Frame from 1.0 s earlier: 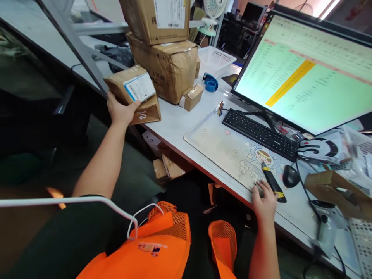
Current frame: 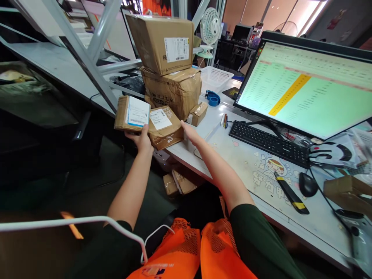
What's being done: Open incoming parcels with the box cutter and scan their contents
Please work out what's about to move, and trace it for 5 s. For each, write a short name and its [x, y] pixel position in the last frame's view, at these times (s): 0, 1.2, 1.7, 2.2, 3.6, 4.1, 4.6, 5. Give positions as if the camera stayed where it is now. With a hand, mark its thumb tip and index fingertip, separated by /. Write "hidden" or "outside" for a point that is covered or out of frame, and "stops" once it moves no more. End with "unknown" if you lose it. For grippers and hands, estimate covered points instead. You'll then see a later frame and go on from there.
small cardboard box with blue-striped label: [133, 114] [202, 100] [210, 110] [216, 117] stops
taped brown cardboard parcel: [164, 126] [270, 175] [323, 204] [299, 213] [263, 160] [245, 153] [235, 154] [243, 154]
grey barcode scanner: [358, 235] [358, 235] [358, 235] [358, 235] hidden [312, 225] [368, 226] [367, 240]
left hand: [146, 122]/[128, 122] [208, 120]/[191, 106] unknown
right hand: [178, 120]/[179, 124] [279, 205]/[269, 192] [315, 229]/[290, 205] [302, 248]/[291, 231] unknown

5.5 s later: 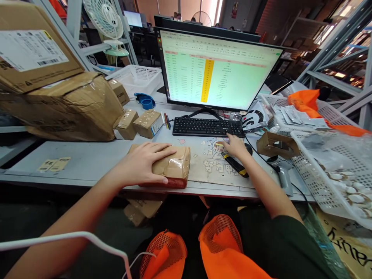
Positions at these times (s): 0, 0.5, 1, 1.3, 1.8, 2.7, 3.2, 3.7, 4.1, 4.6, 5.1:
taped brown cardboard parcel: [163, 164] [172, 162] [170, 161] [163, 166] [141, 171] [135, 174] [176, 173] [173, 174] [174, 176] [177, 175] [198, 173]
black and yellow box cutter: [235, 164] [216, 182] [197, 184] [243, 156] [218, 183] [201, 165] [174, 184] [170, 179] [176, 174] [242, 156] [230, 172]
left hand: [168, 180]/[175, 151] [186, 185]/[185, 154] [184, 184]/[186, 158] [159, 189]/[170, 167] [131, 181]/[136, 156] [143, 196]/[138, 160] [170, 192]/[163, 172] [168, 189]/[164, 175] [164, 191]/[161, 176] [164, 193]/[159, 177] [209, 158]/[206, 150]
right hand: [222, 143]/[226, 139] [221, 188]/[216, 176] [203, 188]/[197, 179] [241, 163]/[238, 153] [220, 187]/[213, 178] [206, 169]/[203, 160] [186, 185]/[181, 175] [183, 176]/[186, 177] [188, 169]/[197, 172] [242, 157]/[246, 158] [221, 144]/[215, 147]

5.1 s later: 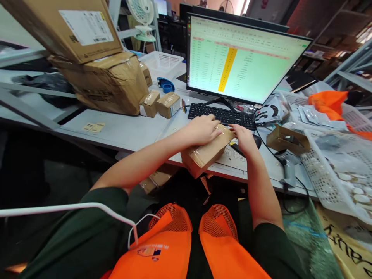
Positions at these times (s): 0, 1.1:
left hand: [220, 134]/[218, 129] [208, 124]/[210, 126]
right hand: [232, 126]/[226, 130] [233, 149]/[234, 141]

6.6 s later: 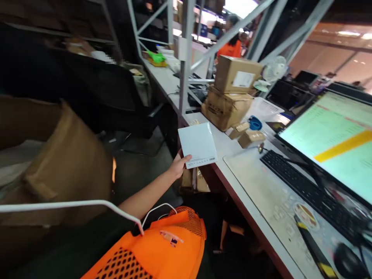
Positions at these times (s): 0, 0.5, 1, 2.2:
grey barcode scanner: hidden hidden [294, 249] outside
white product box: [198, 145] [206, 150] [246, 159] [233, 149]
left hand: [194, 155]/[190, 146] [205, 173]/[191, 154] [241, 176]/[230, 157] [232, 168]/[217, 149]

